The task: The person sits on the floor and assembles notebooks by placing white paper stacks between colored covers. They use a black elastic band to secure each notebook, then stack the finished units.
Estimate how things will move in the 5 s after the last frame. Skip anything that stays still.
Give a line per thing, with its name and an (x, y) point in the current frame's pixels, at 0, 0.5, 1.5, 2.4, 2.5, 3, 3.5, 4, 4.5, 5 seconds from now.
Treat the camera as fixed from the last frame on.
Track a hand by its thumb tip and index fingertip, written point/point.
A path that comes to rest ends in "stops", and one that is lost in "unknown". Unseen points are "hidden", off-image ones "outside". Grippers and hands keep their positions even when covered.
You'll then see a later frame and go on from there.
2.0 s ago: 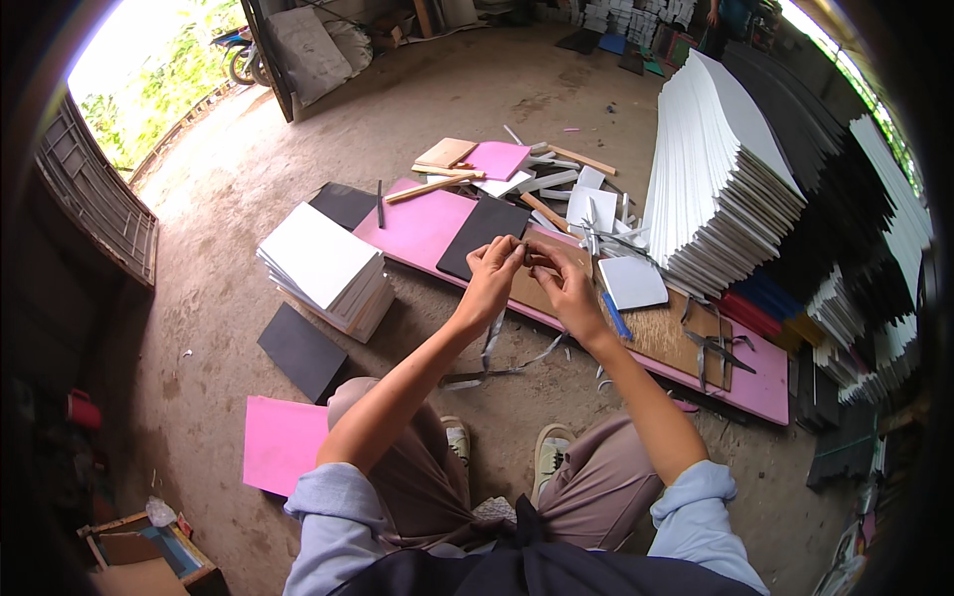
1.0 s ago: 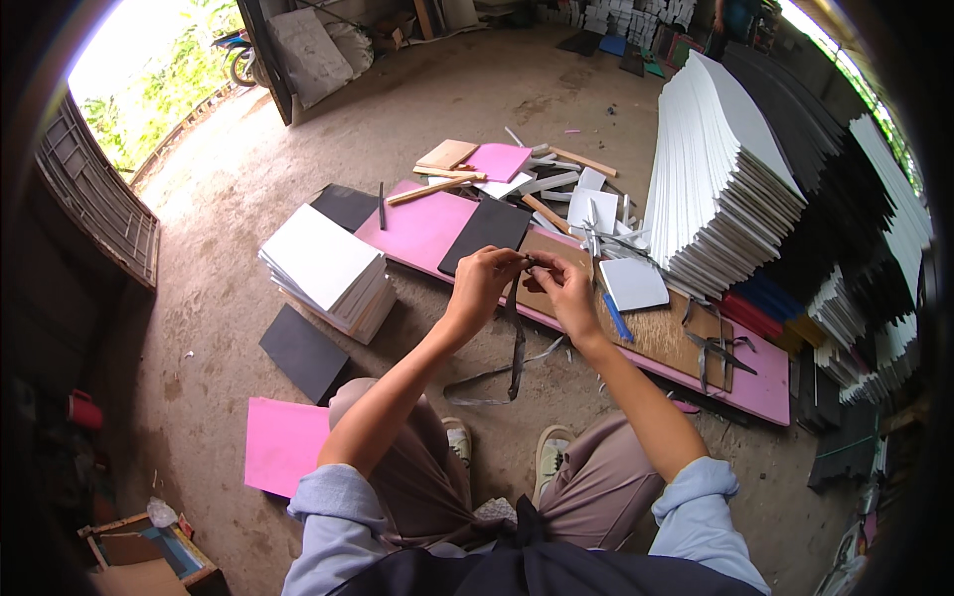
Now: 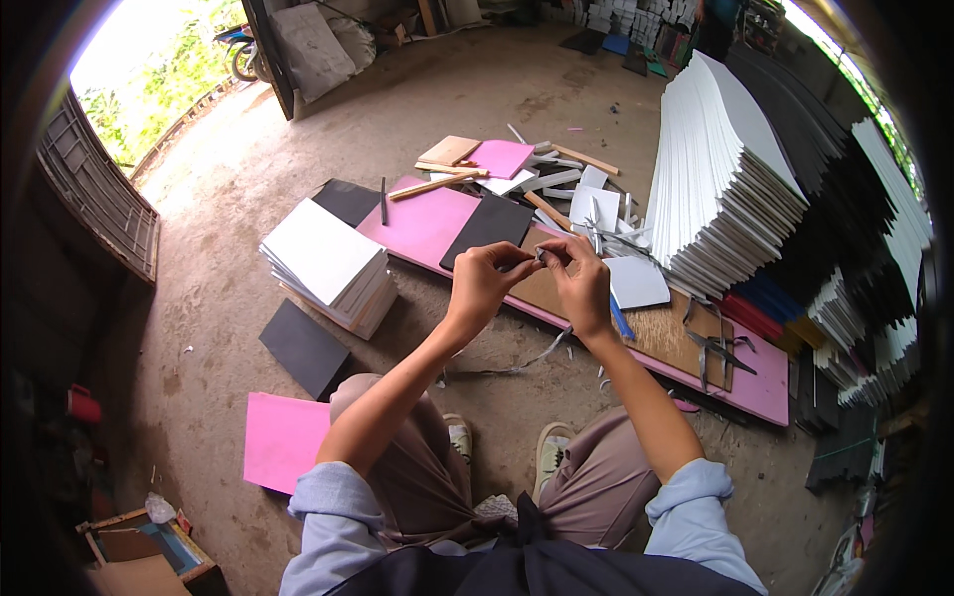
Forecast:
long gray tying strap: (538, 256) (544, 253) (533, 249) (509, 272) (510, 274) (509, 280) (566, 325) (533, 332) (518, 315) (475, 352)
short gray strap piece: hidden hidden hidden hidden hidden hidden (606, 249) (596, 273) (561, 247) (483, 231)
left hand: (535, 264)/(528, 259) (537, 255)/(542, 253) (519, 245)/(520, 250) (493, 237)/(489, 229) (494, 237)/(491, 230) (493, 242)/(490, 235) (484, 325)/(482, 319) (501, 326)/(501, 313) (492, 304)/(487, 301) (484, 229)/(486, 223)
right hand: (548, 255)/(547, 249) (555, 251)/(550, 243) (551, 248)/(556, 239) (521, 284)/(528, 291) (520, 285)/(528, 293) (518, 290)/(525, 297) (641, 304)/(649, 304) (582, 294)/(602, 294) (557, 268)/(565, 270) (494, 311)/(504, 301)

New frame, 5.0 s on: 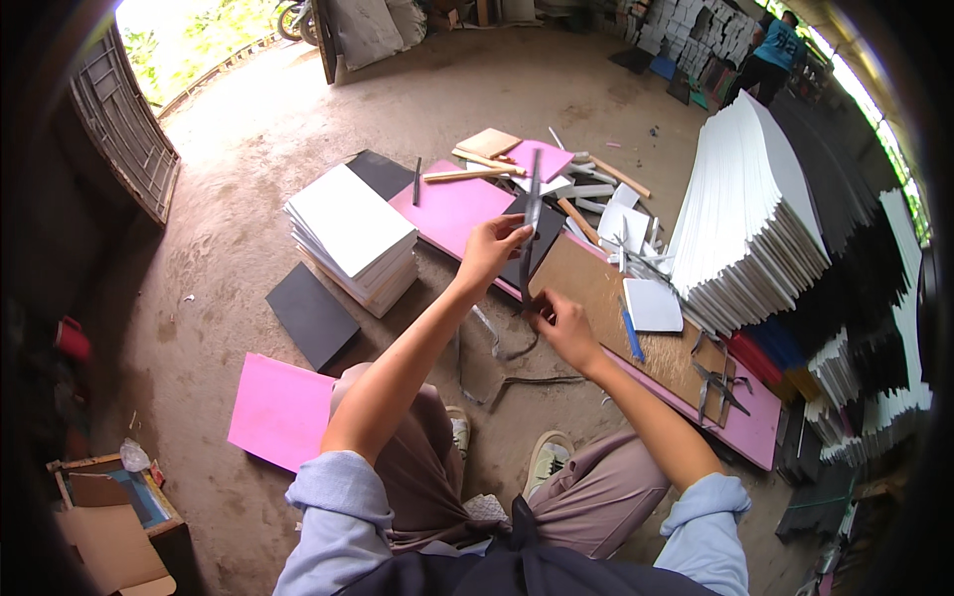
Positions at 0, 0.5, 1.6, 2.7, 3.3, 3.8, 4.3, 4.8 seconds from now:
long gray tying strap: (499, 350) (513, 381) (533, 360) (475, 354) (494, 314) (534, 312) (539, 344) (598, 323)
short gray strap piece: (531, 231) (569, 273) (573, 287) (599, 252) (616, 259) (603, 267) hidden hidden
left hand: (530, 229)/(530, 223) (558, 292)/(556, 290) (574, 262)/(569, 262) (506, 229)/(496, 252) (543, 256)/(530, 242) (494, 199)/(503, 204) (556, 242)/(569, 239) (453, 224)/(436, 223)
right hand: (526, 313)/(536, 304) (582, 254)/(584, 246) (586, 262)/(583, 261) (639, 279)/(639, 285) (675, 269)/(675, 279) (656, 312)/(663, 309) (570, 269)/(571, 274) (633, 258)/(621, 263)

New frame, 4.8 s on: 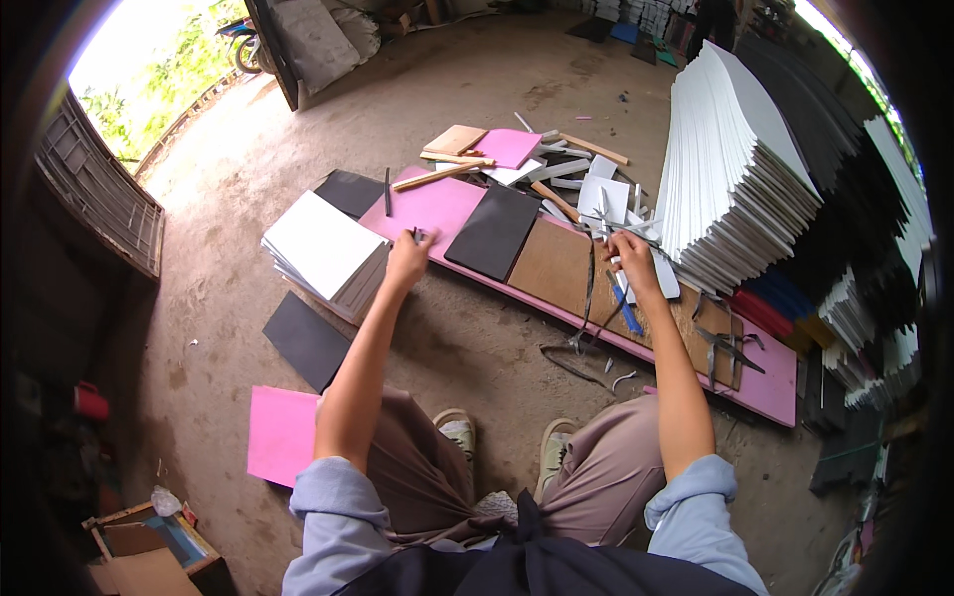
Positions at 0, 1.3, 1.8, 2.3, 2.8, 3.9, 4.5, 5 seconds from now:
long gray tying strap: (587, 305) (551, 235) (567, 323) (572, 317) (581, 254) (562, 226) (513, 297) (514, 301)
left hand: (426, 230)/(411, 231) (482, 241)/(476, 244) (534, 258)/(536, 269) (507, 234)/(510, 264) (475, 269)/(451, 264) (477, 214)/(483, 239) (534, 246)/(547, 264) (523, 237)/(527, 262)
right hand: (613, 234)/(603, 240) (650, 236)/(651, 248) (555, 256)/(558, 238) (556, 257)/(550, 264) (626, 227)/(612, 231) (661, 232)/(660, 239) (538, 273)/(537, 263) (541, 268)/(526, 279)

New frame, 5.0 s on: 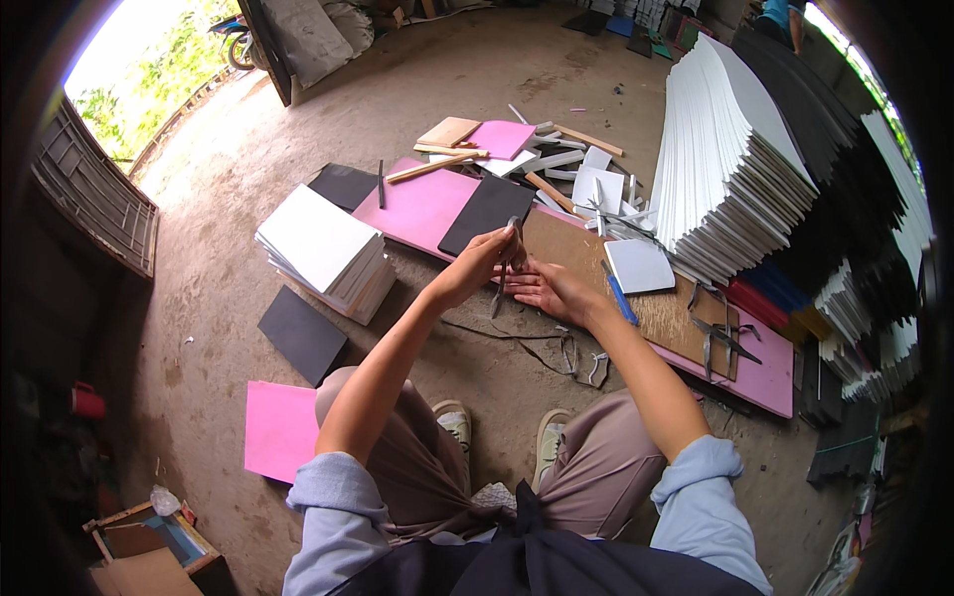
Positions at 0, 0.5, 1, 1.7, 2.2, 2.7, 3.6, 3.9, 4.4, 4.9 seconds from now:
long gray tying strap: (501, 291) (561, 297) (530, 276) (525, 243) (534, 248) (498, 222) (534, 258) (540, 263) (521, 264) (511, 332)
left hand: (509, 225)/(513, 251) (516, 249)/(512, 269) (529, 252)/(520, 274) (487, 263)/(474, 259) (430, 219)/(435, 225) (452, 216)/(432, 246) (440, 247)/(443, 245) (443, 246)/(440, 243) (433, 266)/(420, 262) (463, 326)/(454, 319)
right hand: (527, 257)/(512, 268) (548, 235)/(537, 239) (534, 267)/(540, 267) (578, 229)/(578, 237) (625, 218)/(624, 224) (606, 236)/(623, 217) (614, 208)/(619, 237) (629, 210)/(636, 243) (605, 226)/(603, 245) (572, 290)/(574, 295)

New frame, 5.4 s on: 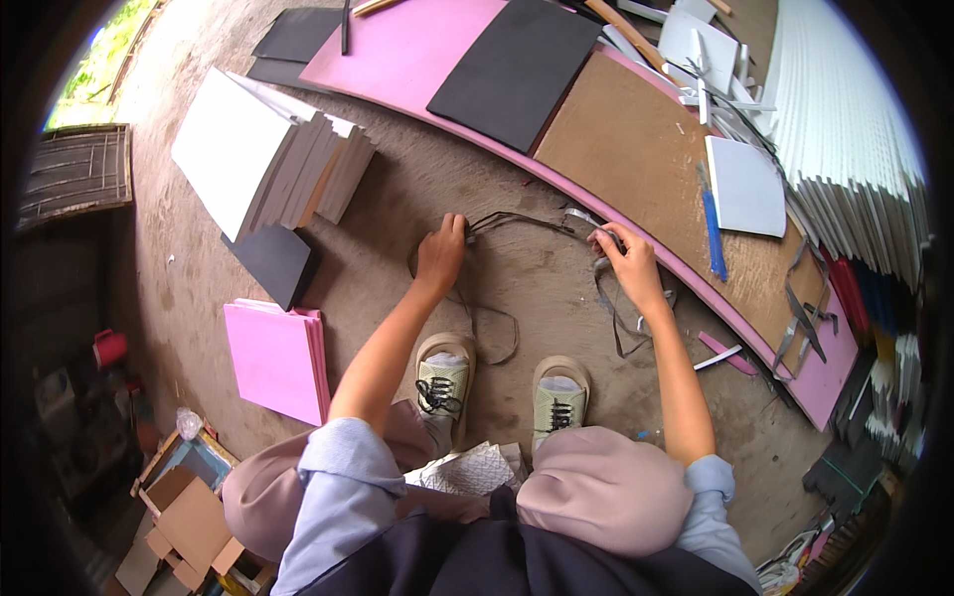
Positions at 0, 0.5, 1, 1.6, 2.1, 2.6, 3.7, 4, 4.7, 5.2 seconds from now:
long gray tying strap: (514, 219) (267, 288) (317, 320) (449, 237) (465, 234) (442, 245) (301, 302) stops
left hand: (455, 238)/(460, 221) (248, 292)/(249, 275) (312, 312)/(310, 304) (449, 276)/(437, 243) (456, 254)/(445, 245) (424, 236)/(414, 254) (278, 282)/(274, 272) (261, 230)/(241, 215) (253, 230)/(244, 202) (244, 202)/(271, 199)
right hand: (600, 233)/(596, 236) (430, 221)/(443, 221) (463, 204)/(481, 194) (508, 257)/(511, 224) (501, 245)/(503, 233) (497, 239)/(493, 235) (464, 156)/(448, 121) (311, 120)/(330, 84) (301, 103)/(325, 75) (308, 113)/(333, 88)

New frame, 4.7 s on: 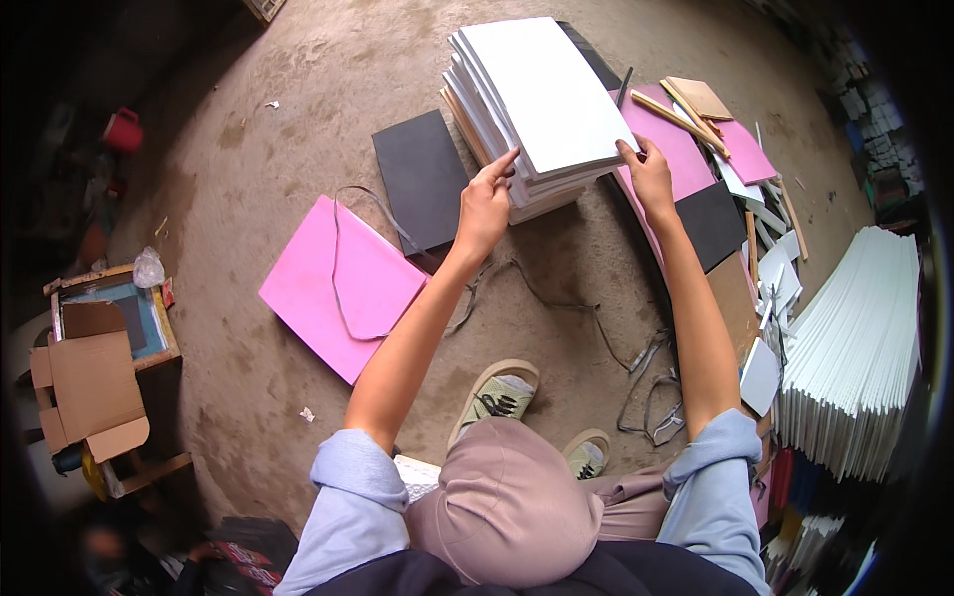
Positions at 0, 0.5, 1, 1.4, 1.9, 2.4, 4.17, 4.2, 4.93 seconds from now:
batch of white sheets: (546, 94) (543, 109) (653, 251) (627, 314) (653, 279) (640, 289) (579, 315) stops
left hand: (502, 179)/(512, 150) (529, 156)/(515, 167) (600, 318)/(591, 274) (574, 319)/(551, 285) (617, 289)/(611, 236) (597, 304)/(599, 259) (519, 195)/(507, 170) (520, 193)/(507, 168) (515, 178)/(501, 159)
right hand: (618, 141)/(631, 134) (621, 154)/(627, 148) (678, 246)/(708, 231) (618, 323)/(655, 306) (640, 325)/(674, 295) (630, 327)/(654, 304) (613, 167)/(622, 155) (612, 165)/(622, 154) (598, 147)/(616, 141)

